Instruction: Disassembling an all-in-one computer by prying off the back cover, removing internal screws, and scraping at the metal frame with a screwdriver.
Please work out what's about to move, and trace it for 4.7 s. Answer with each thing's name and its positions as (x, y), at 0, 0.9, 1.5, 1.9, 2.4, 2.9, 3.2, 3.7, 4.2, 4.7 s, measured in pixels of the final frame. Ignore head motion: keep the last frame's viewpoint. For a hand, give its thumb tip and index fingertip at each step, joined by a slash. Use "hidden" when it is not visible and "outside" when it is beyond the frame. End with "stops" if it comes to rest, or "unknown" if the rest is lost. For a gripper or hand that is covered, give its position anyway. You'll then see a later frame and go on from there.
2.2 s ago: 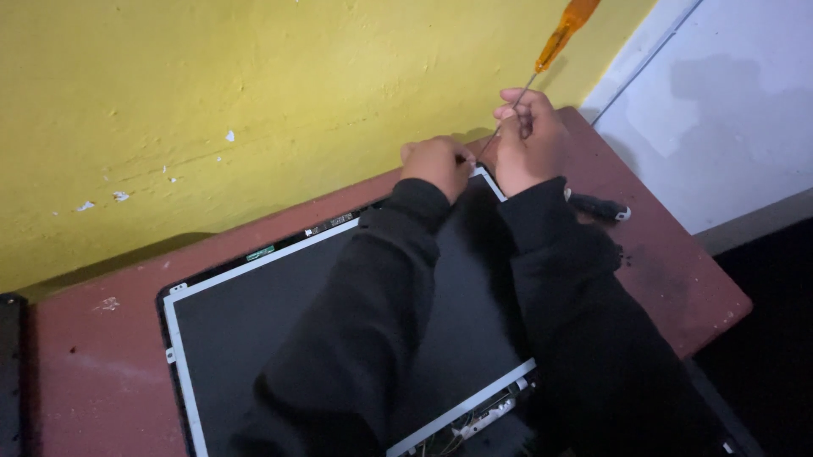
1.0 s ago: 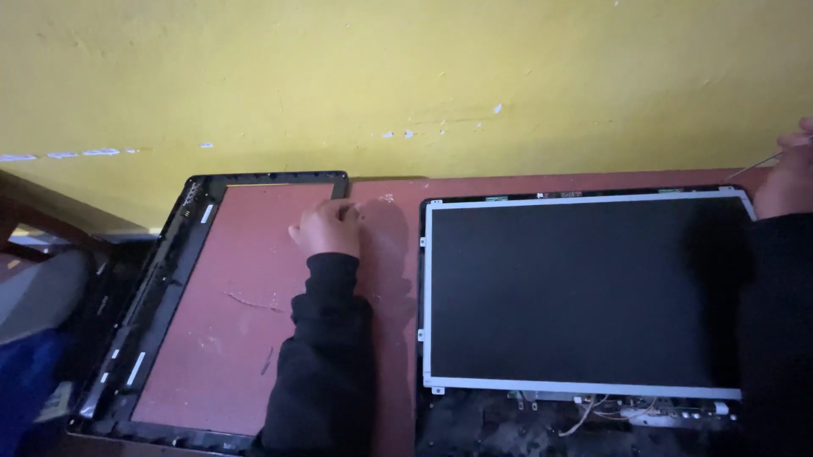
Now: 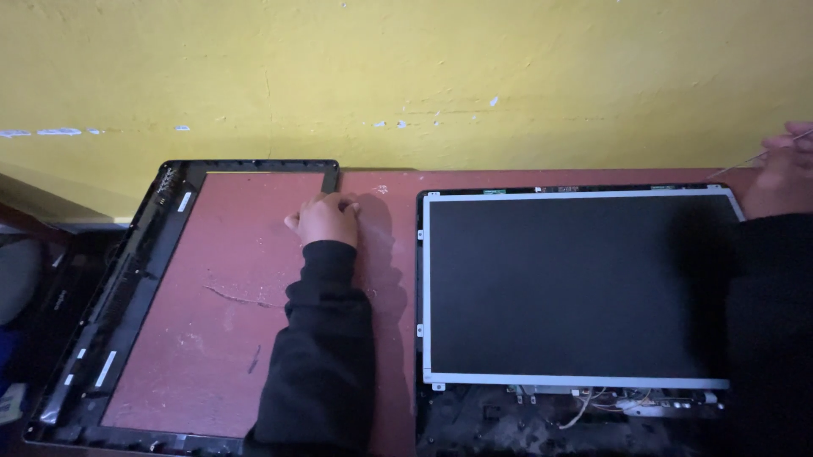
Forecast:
orange-handled screwdriver: (790, 141) (524, 134) (490, 146) (481, 144) (436, 149) (431, 143) (428, 142) (421, 137) (430, 134) (429, 133)
left hand: (349, 204)/(359, 210) (348, 196)/(355, 185) (346, 193)/(354, 182) (364, 188)/(373, 179) (432, 222)/(431, 211) (433, 222)/(433, 211) (435, 221)/(433, 208) (442, 222)/(434, 214) (438, 215)/(428, 204) (449, 227)/(432, 204)
right hand: (791, 147)/(788, 130) (477, 168)/(481, 163) (455, 183)/(456, 180) (447, 186)/(447, 183) (417, 197)/(412, 191) (405, 156)/(431, 156) (412, 153)/(410, 152) (411, 175)/(402, 164) stops

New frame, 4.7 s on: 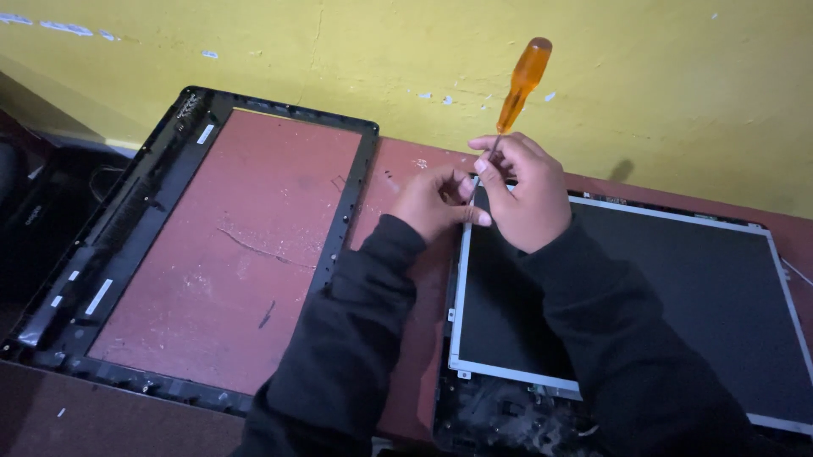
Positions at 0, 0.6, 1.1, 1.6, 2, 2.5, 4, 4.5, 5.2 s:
orange-handled screwdriver: (508, 117) (514, 117) (525, 114) (545, 109) (558, 107) (555, 103) (555, 103) outside outside
all-in-one computer with exposed screen: (625, 321) (625, 321) (625, 321) (625, 321) (625, 321) (625, 321) (625, 321) (625, 321) (642, 348)
left hand: (493, 220)/(477, 193) (486, 206)/(483, 191) (470, 186)/(462, 181) (453, 206)/(452, 198) (378, 170)/(375, 170) (375, 174)/(375, 172) (386, 172)/(381, 167) (489, 199)/(483, 177) (450, 272)/(460, 217)
right hand: (483, 158)/(473, 142) (484, 161)/(475, 145) (492, 157)/(483, 144) (504, 150)/(496, 138) (515, 144)/(506, 135) (511, 144)/(503, 134) (512, 143)/(504, 134) outside outside/(802, 315)

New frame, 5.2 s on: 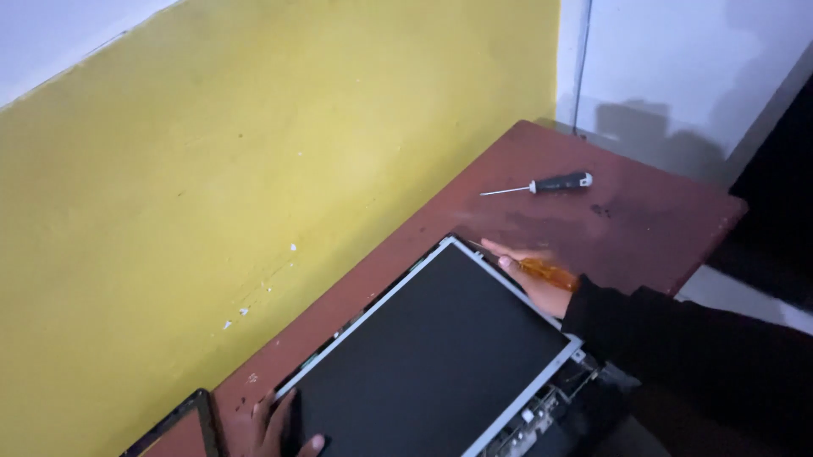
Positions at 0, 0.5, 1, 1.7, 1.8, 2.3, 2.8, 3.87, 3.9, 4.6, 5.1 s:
orange-handled screwdriver: (531, 267) (476, 165) (478, 173) (458, 183) (458, 185) (447, 184) (454, 185) (457, 183) (457, 183) (454, 186) (459, 178)
all-in-one computer with exposed screen: (426, 368) (449, 337) (379, 338) stops
left hand: (325, 433)/(297, 389) (414, 359)/(408, 325) (438, 258)/(445, 243) (468, 244)/(472, 244) (467, 243)/(465, 255) (470, 244)/(466, 255) (472, 245)/(463, 257) (468, 245)/(469, 245) (470, 245)/(468, 247) (469, 250)/(469, 244) (460, 254)/(467, 249)
right hand: (505, 256)/(489, 240) (464, 174)/(471, 211) (460, 184)/(472, 223) (436, 201)/(442, 217) (445, 200)/(450, 178) (448, 190)/(430, 171) (440, 194)/(439, 180) (448, 217)/(439, 213) (449, 218)/(440, 213) (449, 217)/(448, 222) (450, 212)/(446, 212)

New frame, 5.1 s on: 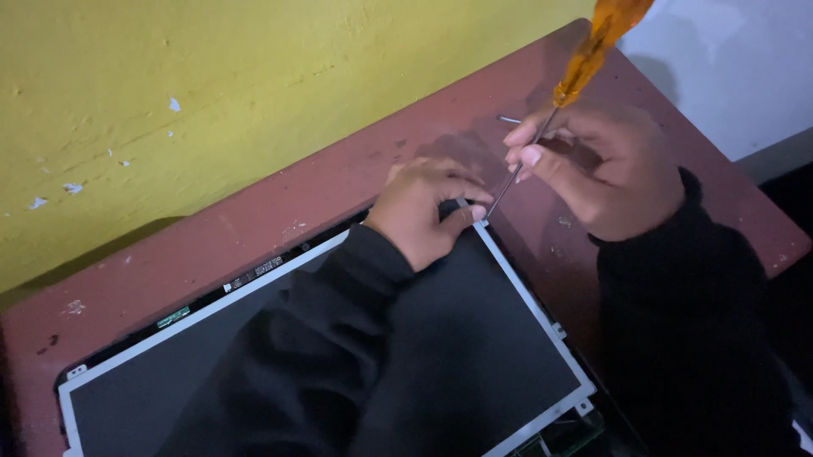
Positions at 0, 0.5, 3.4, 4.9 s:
orange-handled screwdriver: (570, 86) (588, 67) (449, 314) outside
all-in-one computer with exposed screen: (343, 378) (343, 378) outside (343, 421)
left hand: (481, 209)/(492, 203) (485, 213)/(483, 211) outside outside
right hand: (522, 148)/(509, 143) (537, 128)/(524, 125) (452, 346)/(437, 343) outside

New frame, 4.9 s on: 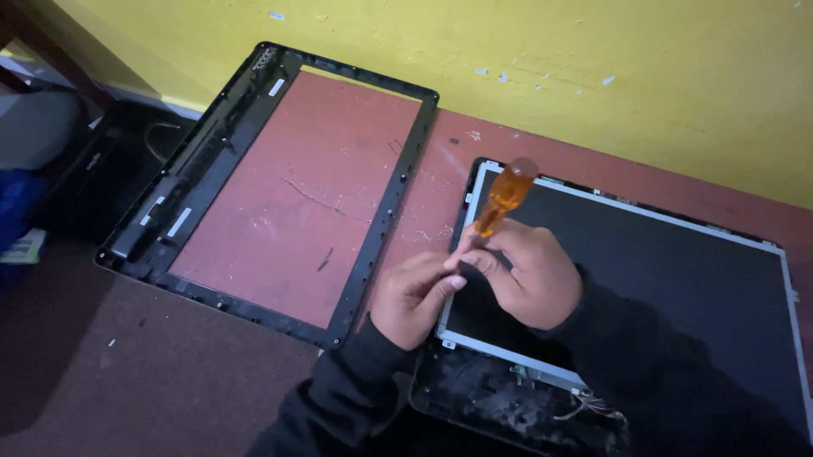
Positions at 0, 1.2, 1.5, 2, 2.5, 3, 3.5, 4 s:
left hand: (468, 282)/(469, 266) (474, 279)/(467, 258) (467, 274)/(461, 258) (474, 271)/(462, 261) (470, 272)/(458, 263) (487, 279)/(473, 252) (474, 276)/(458, 262) (481, 278)/(463, 261)
right hand: (470, 249)/(459, 253) (465, 242)/(455, 246) (468, 243)/(458, 232) stops

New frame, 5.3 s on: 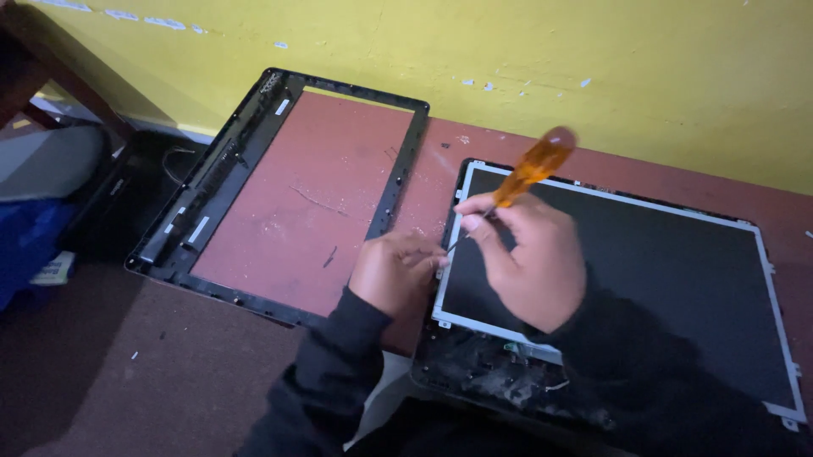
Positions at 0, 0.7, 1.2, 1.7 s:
orange-handled screwdriver: (508, 192) outside hidden hidden
left hand: (446, 260)/(445, 249) (445, 146)/(449, 136) (430, 142)/(432, 130) (422, 147)/(424, 133)
right hand: (472, 211)/(464, 211) (806, 319)/(785, 310) unknown

